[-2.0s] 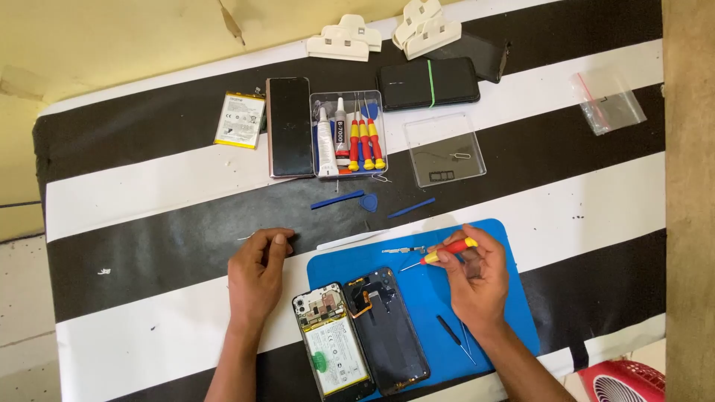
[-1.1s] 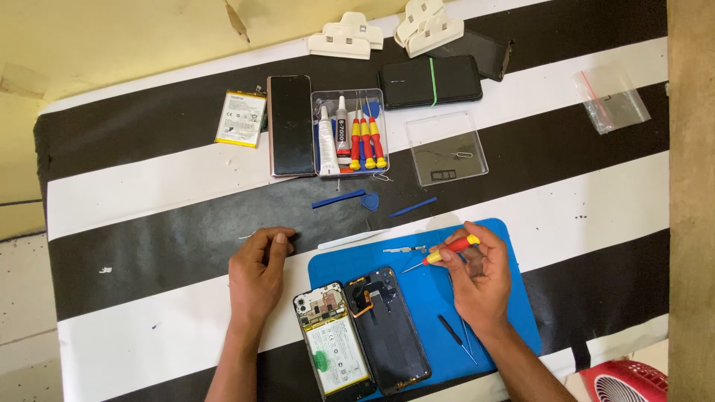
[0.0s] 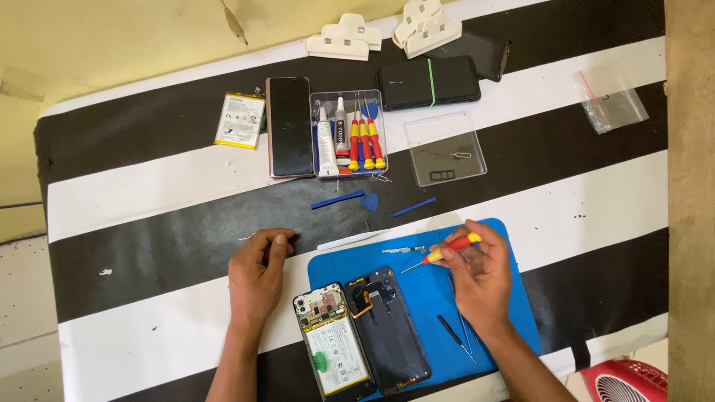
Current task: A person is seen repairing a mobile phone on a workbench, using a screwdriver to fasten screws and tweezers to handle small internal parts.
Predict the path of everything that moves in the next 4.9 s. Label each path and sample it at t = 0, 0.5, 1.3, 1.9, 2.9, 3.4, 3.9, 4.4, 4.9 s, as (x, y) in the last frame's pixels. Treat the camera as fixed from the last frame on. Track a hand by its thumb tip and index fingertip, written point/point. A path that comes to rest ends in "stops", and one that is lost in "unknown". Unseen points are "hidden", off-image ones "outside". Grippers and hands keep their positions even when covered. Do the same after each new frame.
red and yellow screwdriver: (447, 250) (490, 254) (447, 238) stops
metal tweezers: (460, 317) (460, 317) (477, 279) (416, 256) (419, 259) (418, 270) (421, 266) (437, 256) (448, 258)
right hand: (447, 251)/(468, 221) (484, 242)/(500, 214) (463, 304)/(462, 284) (415, 275)/(412, 261) (414, 271)/(413, 260) (410, 286)/(408, 269) (412, 281)/(412, 264) (424, 271)/(426, 254) (440, 276)/(441, 259)

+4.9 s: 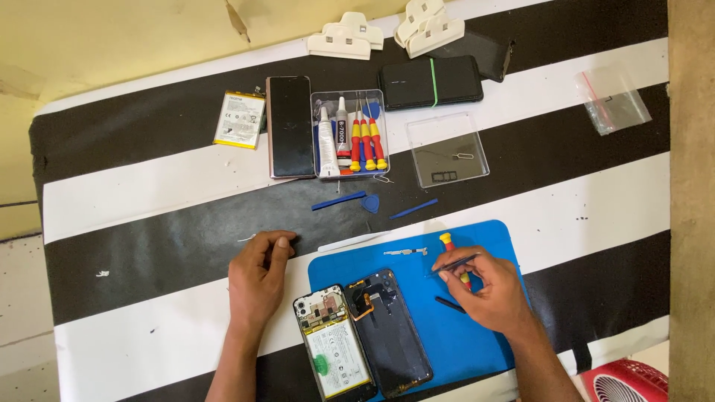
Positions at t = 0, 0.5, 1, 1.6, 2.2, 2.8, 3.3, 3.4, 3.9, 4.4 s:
metal tweezers: (456, 264) (454, 263) (455, 261) (455, 261) (435, 292) (438, 272) (432, 273) stops
left hand: (284, 241)/(293, 238) (284, 241)/(293, 237) (283, 238)/(294, 237) (282, 240)/(295, 237) (349, 289)/(364, 278) (353, 291)/(361, 282) stops
right hand: (442, 278)/(443, 261) (439, 278)/(441, 260) (441, 266)/(439, 256) (438, 263)/(442, 254) (414, 299)/(422, 290) (422, 279)/(428, 269) (413, 283)/(418, 268) stops

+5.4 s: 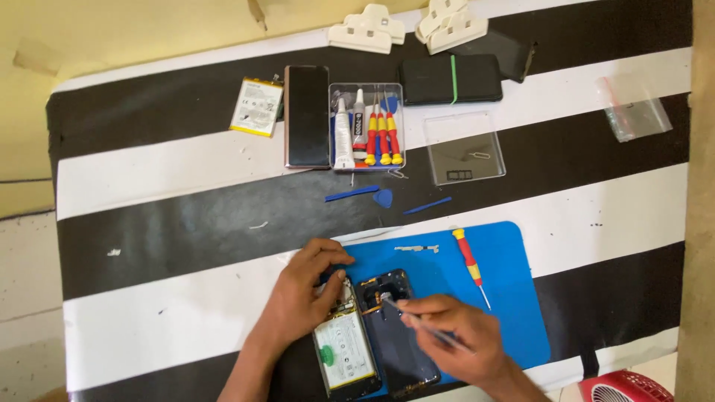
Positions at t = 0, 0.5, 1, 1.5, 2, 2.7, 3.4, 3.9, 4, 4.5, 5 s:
metal tweezers: (430, 326) (394, 344) (466, 327) (475, 322) (463, 320) (419, 315) (385, 320) (430, 308) (437, 314) (460, 327) (424, 324)
small metal bracket: (417, 248) (417, 248) (417, 248) (426, 245) (367, 273) (340, 312) (344, 326) (385, 327) (393, 328) hidden hidden
left hand: (343, 272)/(353, 261) (326, 289)/(342, 279) (372, 270)/(377, 260) (411, 251)/(413, 237) (347, 281)/(348, 281) (318, 323)/(323, 306) (343, 360)/(334, 345) (305, 304)/(301, 280) (312, 302)/(310, 283) (324, 347)/(300, 325) (327, 345)/(305, 322)
right hand: (412, 332)/(422, 322) (378, 350)/(391, 342) (443, 326)/(455, 315) (452, 319)/(462, 307) (441, 315)/(452, 315) (403, 323)/(404, 304) (366, 334)/(356, 313) (412, 308)/(403, 305) (417, 317)/(408, 310) (446, 334)/(438, 322) (421, 334)/(425, 326)

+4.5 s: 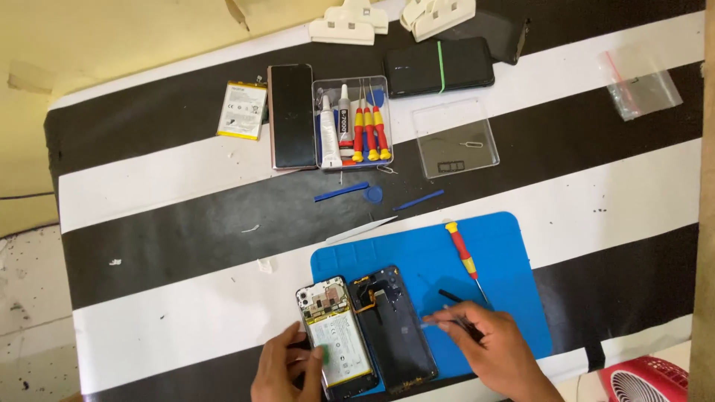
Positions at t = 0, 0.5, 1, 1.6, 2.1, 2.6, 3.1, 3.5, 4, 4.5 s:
metal tweezers: (458, 324) (423, 321) (443, 321) (398, 301) (404, 283) (394, 301) (396, 304) (398, 304) (384, 303) (368, 320)
opened phone body with battery: (336, 339) (340, 336) (349, 333) (342, 333) stops
small metal bracket: hidden hidden hidden (369, 314) (340, 315) (367, 324) (377, 323) (367, 322) (359, 319) (341, 307)
left hand: (321, 347)/(299, 326) (324, 345)/(303, 323) (328, 336)/(319, 316) (351, 325)/(356, 335) (325, 340)/(332, 346) (363, 345)/(368, 355) (389, 339)/(386, 352) (366, 343)/(370, 352) (349, 341)/(350, 342) (316, 320)/(313, 315)
right hand: (443, 330)/(436, 318) (420, 331)/(424, 322) (431, 325)/(432, 325) (389, 309)/(377, 294) (382, 291)/(376, 279) (374, 312)/(362, 300) (370, 321)/(363, 303) (378, 316)/(366, 306) (370, 311)/(362, 296) (369, 319)/(367, 311)

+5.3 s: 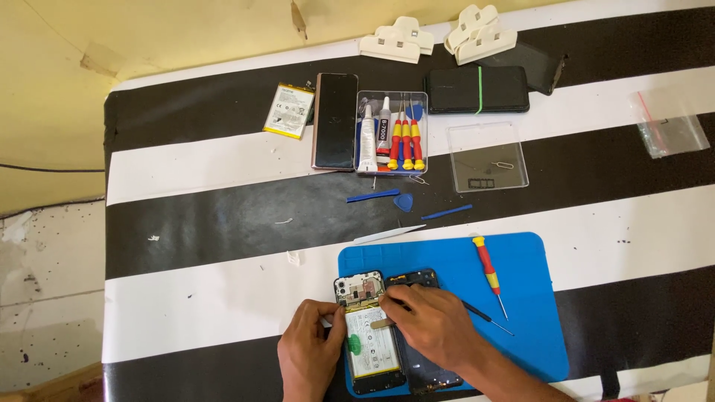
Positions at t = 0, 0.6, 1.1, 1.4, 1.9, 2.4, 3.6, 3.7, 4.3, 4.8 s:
metal tweezers: (383, 324) (386, 316) (392, 296) (391, 296) (390, 298) (430, 276) (414, 299) (394, 305) (392, 314) (392, 318)
small metal bracket: (361, 306) (361, 305) (362, 303) (371, 299) stops
left hand: (340, 312)/(335, 315) (341, 311)/(336, 311) (340, 312)/(337, 311) (362, 321)/(365, 299) (360, 317)/(363, 300) (365, 311)/(362, 302) (363, 303)/(359, 295) (364, 305)/(360, 297) (368, 310)/(362, 301) (357, 310)/(355, 303)
right hand: (383, 324)/(384, 304) (389, 311)/(388, 304) (384, 301)/(389, 291) (385, 301)/(389, 293) (386, 304)/(388, 293) (421, 285)/(406, 282) (392, 304)/(391, 289) (390, 304)/(388, 295) (389, 306)/(388, 298) (389, 309)/(388, 304)

